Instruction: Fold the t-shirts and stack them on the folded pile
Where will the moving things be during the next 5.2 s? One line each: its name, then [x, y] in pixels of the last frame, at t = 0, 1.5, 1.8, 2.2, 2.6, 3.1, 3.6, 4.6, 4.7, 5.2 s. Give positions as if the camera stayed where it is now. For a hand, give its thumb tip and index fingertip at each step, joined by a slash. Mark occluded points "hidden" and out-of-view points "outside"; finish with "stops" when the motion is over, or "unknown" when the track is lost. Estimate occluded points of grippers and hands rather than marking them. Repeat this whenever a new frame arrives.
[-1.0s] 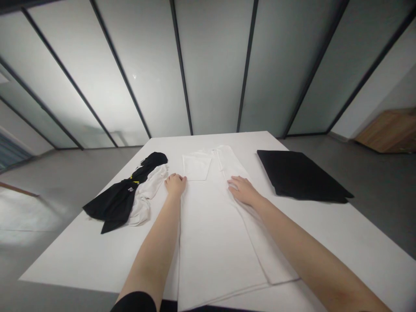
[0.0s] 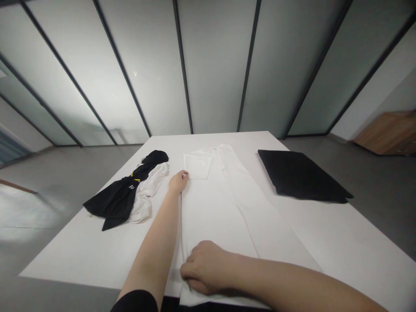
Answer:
white t-shirt: [216, 211] [223, 208] [223, 207] [222, 208] [222, 208] [225, 208] [223, 204] [222, 196] stops
right hand: [189, 285]/[190, 280] [254, 253]/[249, 257] [250, 250]/[240, 250] [247, 266]/[240, 266] [253, 272]/[249, 272] [262, 271]/[258, 268] [227, 228]/[219, 224] [224, 258]/[220, 257] [222, 256]/[221, 258] [227, 231]/[221, 220]

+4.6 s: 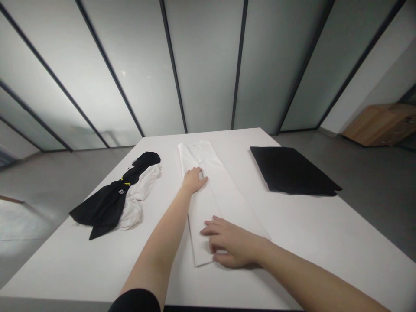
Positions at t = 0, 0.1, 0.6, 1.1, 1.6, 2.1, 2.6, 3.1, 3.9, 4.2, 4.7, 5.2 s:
left hand: [206, 178]/[201, 171] [205, 178]/[200, 174] [196, 176]/[193, 174] [208, 179]/[200, 173] [207, 182]/[200, 173] [205, 181]/[202, 182] [202, 179]/[201, 182] [206, 177]/[201, 177] [207, 177]/[202, 173] [202, 176]/[200, 171] [208, 181]/[203, 174] [198, 177]/[199, 171]
right hand: [217, 261]/[212, 259] [215, 258]/[214, 260] [220, 232]/[214, 221] [215, 245]/[207, 241] [210, 241]/[208, 236] [215, 235]/[219, 210] [213, 251]/[215, 240] [208, 252]/[206, 251] [213, 237]/[208, 235] [214, 243]/[208, 236] [221, 265]/[224, 253] [217, 257]/[225, 252]

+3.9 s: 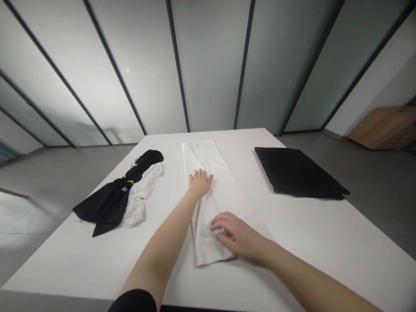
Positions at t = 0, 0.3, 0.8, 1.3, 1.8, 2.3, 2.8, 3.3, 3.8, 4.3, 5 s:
white t-shirt: [219, 197] [219, 196] [219, 197] [218, 197] [217, 196] [218, 197] [217, 197] [211, 206] [201, 217] [195, 218] [205, 232]
left hand: [211, 176]/[206, 173] [205, 175]/[203, 170] [212, 181]/[207, 173] [201, 176]/[203, 170] [210, 177]/[206, 172] [205, 177]/[207, 177] [210, 170]/[203, 170] [215, 183]/[207, 175] [204, 187]/[201, 179] [212, 178]/[205, 170] [193, 193]/[196, 192]
right hand: [217, 238]/[212, 235] [218, 244]/[211, 236] [225, 266]/[228, 254] [221, 258]/[229, 253] [220, 251]/[226, 249] [224, 269]/[221, 253] [223, 278]/[218, 266] [232, 210]/[231, 214] [220, 231]/[215, 231] [224, 236]/[217, 240] [214, 211]/[205, 205]

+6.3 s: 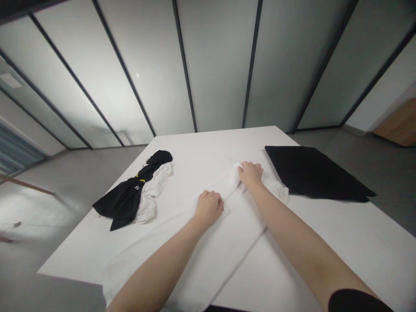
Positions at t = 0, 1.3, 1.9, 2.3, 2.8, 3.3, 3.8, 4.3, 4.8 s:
white t-shirt: [218, 226] [219, 227] [219, 229] [218, 229] [217, 229] [207, 221] [207, 210] [210, 200] [214, 188]
left hand: [221, 202]/[220, 205] [224, 205]/[223, 208] [227, 210]/[225, 196] [227, 209]/[223, 194] [224, 209]/[221, 200] [218, 208]/[210, 192] [215, 194]/[206, 183] [214, 178]/[204, 172] [214, 170]/[204, 165]
right hand: [240, 167]/[242, 167] [225, 174]/[233, 165] [226, 172]/[237, 164] [225, 183]/[224, 175] [229, 210]/[227, 196] unknown

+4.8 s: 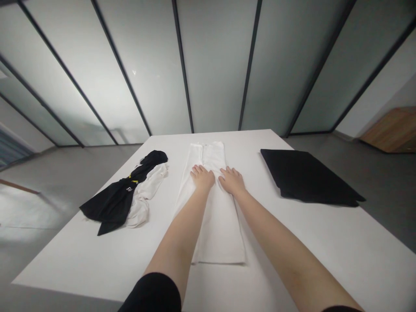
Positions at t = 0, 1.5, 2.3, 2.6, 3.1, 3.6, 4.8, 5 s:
white t-shirt: [209, 191] [207, 194] [207, 175] [208, 177] stops
left hand: [209, 172]/[199, 166] [188, 187]/[190, 198] [197, 200]/[199, 196] [209, 229]/[203, 215] [214, 233]/[208, 229] [213, 225]/[206, 226] [215, 233]/[208, 229] [214, 229]/[208, 228]
right hand: [221, 178]/[220, 171] [196, 196]/[200, 184] [204, 176]/[205, 169] [209, 179]/[210, 177] [221, 232]/[216, 216] [219, 220]/[221, 226] [220, 229]/[217, 229] [222, 226]/[218, 229]

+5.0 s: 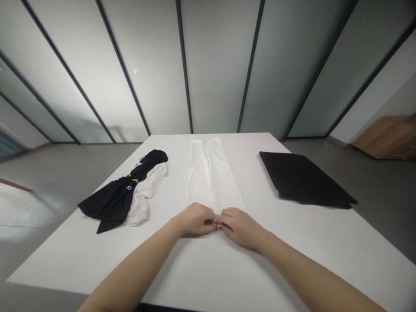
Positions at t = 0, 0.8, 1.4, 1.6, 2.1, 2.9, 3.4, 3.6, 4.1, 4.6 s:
white t-shirt: [212, 179] [212, 178] [212, 177] [211, 178] [213, 197] [211, 199] [211, 199] [211, 199] [212, 199] [213, 205]
left hand: [214, 227]/[208, 227] [212, 225]/[207, 226] [214, 221]/[211, 216] [212, 218]/[209, 217] [214, 240]/[208, 244] [201, 197]/[201, 190] [186, 192]/[185, 184] [188, 196]/[185, 188] [191, 190]/[190, 185] [192, 202]/[192, 201]
right hand: [223, 225]/[218, 228] [221, 230]/[218, 225] [224, 214]/[218, 215] [223, 216]/[213, 212] [225, 246]/[217, 248] [231, 205]/[227, 200] [239, 204]/[238, 195] [239, 205]/[241, 206] [237, 195]/[235, 189] [235, 199]/[236, 202]

